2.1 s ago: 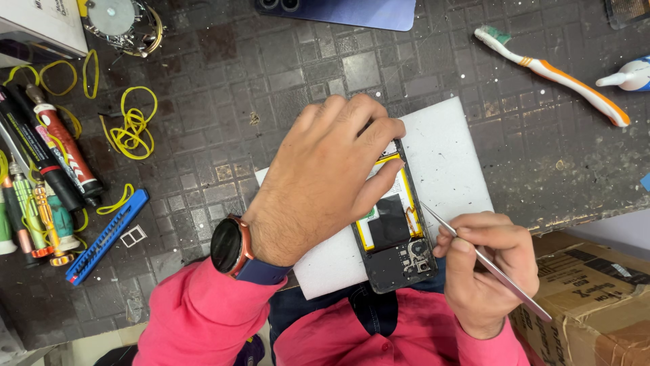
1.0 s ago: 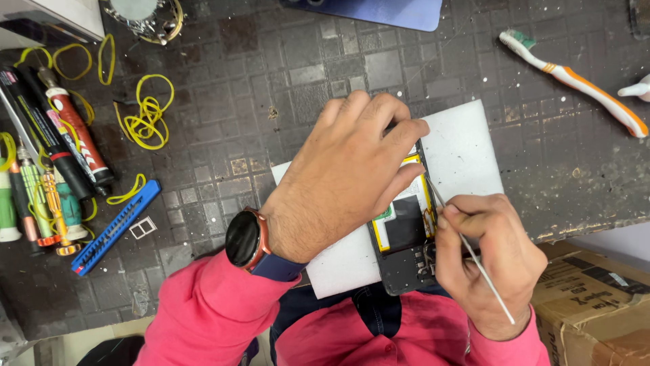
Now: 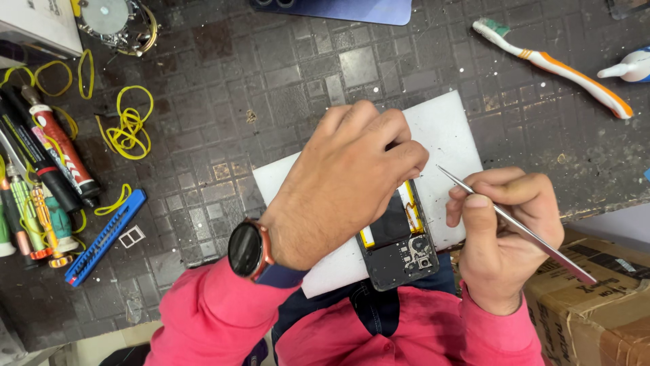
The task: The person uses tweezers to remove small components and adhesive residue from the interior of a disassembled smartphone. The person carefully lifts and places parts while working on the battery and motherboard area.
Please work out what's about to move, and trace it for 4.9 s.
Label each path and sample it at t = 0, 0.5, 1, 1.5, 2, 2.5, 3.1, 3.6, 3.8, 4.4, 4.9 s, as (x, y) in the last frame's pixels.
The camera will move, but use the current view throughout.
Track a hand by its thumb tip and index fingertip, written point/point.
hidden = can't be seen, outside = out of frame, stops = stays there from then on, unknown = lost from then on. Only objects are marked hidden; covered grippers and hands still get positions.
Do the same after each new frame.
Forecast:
metal tweezers: (516, 224) (522, 222) (516, 219) (485, 232) (484, 252) (460, 260) (455, 246) (461, 223) (453, 208) (476, 285) (495, 320)
left hand: (407, 173)/(411, 169) (411, 155)/(409, 148) (317, 60)/(278, 47) (386, 117)/(373, 107) (385, 122)/(378, 110) (393, 124)/(378, 117) (391, 124)/(382, 120) stops
right hand: (474, 188)/(488, 201) (488, 191)/(508, 190) (495, 196)/(512, 189) (450, 199)/(465, 196) (449, 213)/(475, 220) (431, 219)/(452, 236) (422, 206)/(441, 220) (430, 187)/(452, 207) (427, 175)/(446, 192) (453, 250)/(471, 272) (495, 306)/(488, 297)

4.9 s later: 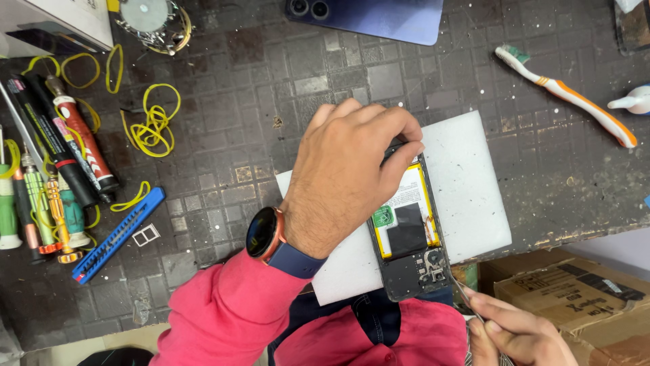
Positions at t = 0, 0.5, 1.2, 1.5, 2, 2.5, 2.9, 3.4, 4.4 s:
metal tweezers: (492, 336) (490, 338) (491, 342) (488, 330) (486, 331) (484, 333) (475, 302) (481, 296) (511, 289)
left hand: (417, 146)/(408, 141) (417, 147)/(406, 144) (422, 149)/(408, 144) (419, 152)/(407, 144) (420, 151)/(409, 141) (415, 151)/(404, 143) (415, 149)/(404, 144) (419, 150)/(405, 145) (330, 71)/(296, 60)
right hand: (492, 322)/(484, 313) (473, 319)/(478, 318) (470, 317)/(488, 323) (459, 286)/(478, 306) (465, 291)/(485, 316) (453, 284)/(475, 305) (446, 262)/(466, 279) (449, 244)/(469, 271) (466, 242)/(496, 257)

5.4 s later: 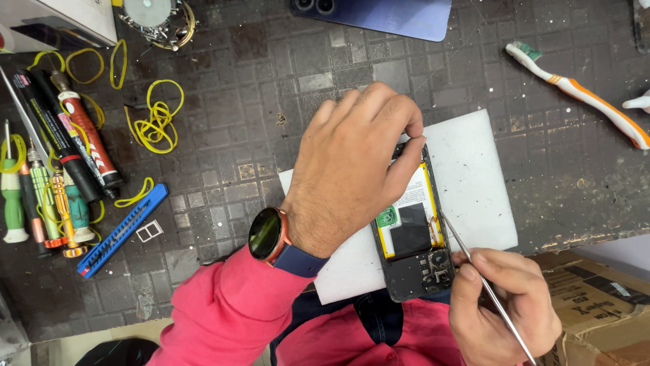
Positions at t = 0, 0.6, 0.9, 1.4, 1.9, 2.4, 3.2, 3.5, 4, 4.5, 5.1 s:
metal tweezers: (489, 289) (477, 281) (478, 288) (477, 284) (480, 290) (474, 286) (485, 282) (479, 283) (494, 287) (477, 280) (514, 270)
left hand: (418, 138)/(409, 130) (420, 138)/(409, 134) (420, 139)/(409, 135) (420, 139)/(407, 135) (421, 141)/(407, 135) (422, 145)/(409, 136) (421, 146)/(410, 140) (419, 146)/(409, 140) (423, 147)/(413, 139) (425, 147)/(414, 141) (433, 154)/(426, 146)
right hand: (465, 264)/(484, 259) (462, 249)/(476, 259) (462, 255)/(477, 267) (458, 248)/(475, 259) (459, 256)/(477, 267) (454, 246)/(471, 257) (461, 244)/(476, 252) (456, 243)/(472, 253) (466, 241)/(483, 250) (451, 238)/(465, 246) (480, 229)/(491, 236)

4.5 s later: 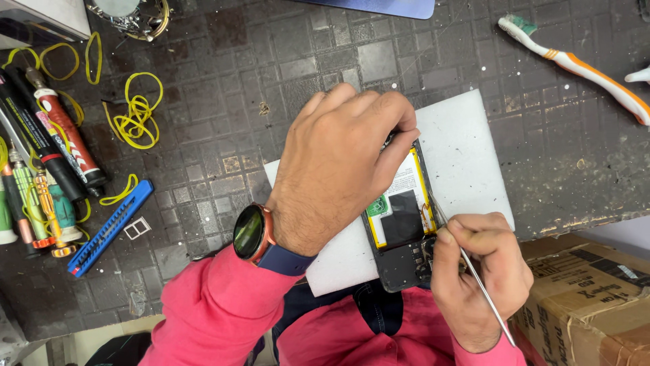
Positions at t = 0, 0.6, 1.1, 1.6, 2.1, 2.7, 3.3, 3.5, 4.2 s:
metal tweezers: (472, 269) (509, 258) (524, 251) (526, 249) (521, 251) (522, 252) (481, 270) (484, 276) (466, 249)
left hand: (412, 134)/(400, 127) (421, 140)/(412, 132) (438, 196)/(431, 192) (439, 199)/(430, 198) (441, 187)/(430, 186) (427, 162)/(418, 159) (402, 118)/(383, 124) stops
right hand: (445, 226)/(460, 235) (474, 217)/(486, 223) (493, 216)/(498, 219) (495, 214)/(500, 217) (492, 216)/(497, 218) (485, 216)/(498, 219) (457, 241)/(475, 231) (456, 245)/(479, 243) (442, 215)/(460, 225)

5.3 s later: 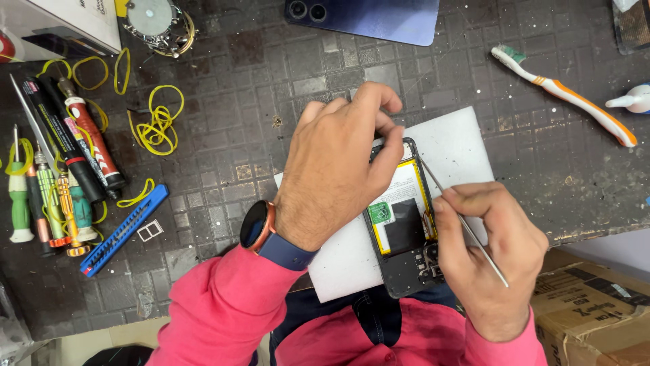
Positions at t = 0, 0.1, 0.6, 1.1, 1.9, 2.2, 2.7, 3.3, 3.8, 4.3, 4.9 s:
metal tweezers: (463, 222) (464, 213) (472, 194) (498, 150) (518, 130) (521, 137) (498, 131) (516, 120) (530, 118) stops
left hand: (398, 133)/(392, 115) (393, 134)/(394, 108) (404, 169)/(398, 113) (405, 176)/(400, 116) (406, 177)/(393, 114) (406, 178)/(396, 116) (406, 176)/(395, 116) (407, 168)/(396, 122) (408, 142)/(396, 142) (389, 139)/(376, 143) (399, 139)/(373, 142)
right hand: (443, 198)/(458, 204) (442, 189)/(457, 199) (443, 171)/(454, 178) (449, 139)/(454, 152) (476, 123)/(473, 126) (492, 130)/(483, 122) (464, 127)/(482, 123) (490, 118)/(495, 114) (507, 114)/(512, 108) (512, 110)/(515, 106) (513, 108)/(514, 107)

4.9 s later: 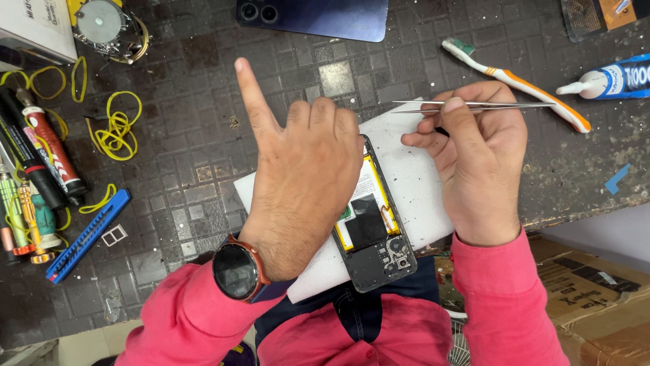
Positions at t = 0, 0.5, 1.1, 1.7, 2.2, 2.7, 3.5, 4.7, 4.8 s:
metal tweezers: (473, 105) (472, 101) (456, 119) (457, 115) (474, 110) (475, 116) (469, 119) (453, 133) (454, 133)
left hand: (352, 134)/(327, 138) (345, 140)/(334, 128) (354, 144)/(339, 134) (357, 132)/(342, 132) (354, 138)/(349, 130) (351, 122)/(347, 128) (361, 133)/(350, 137) (344, 132)/(338, 119) (348, 135)/(347, 123)
right hand: (455, 98)/(457, 97) (456, 97)/(455, 96) (425, 123)/(438, 107) (428, 116)/(442, 106) (446, 112)/(457, 100) (449, 114)/(459, 105) (444, 117)/(455, 107) (411, 128)/(433, 131) (410, 129)/(434, 132)

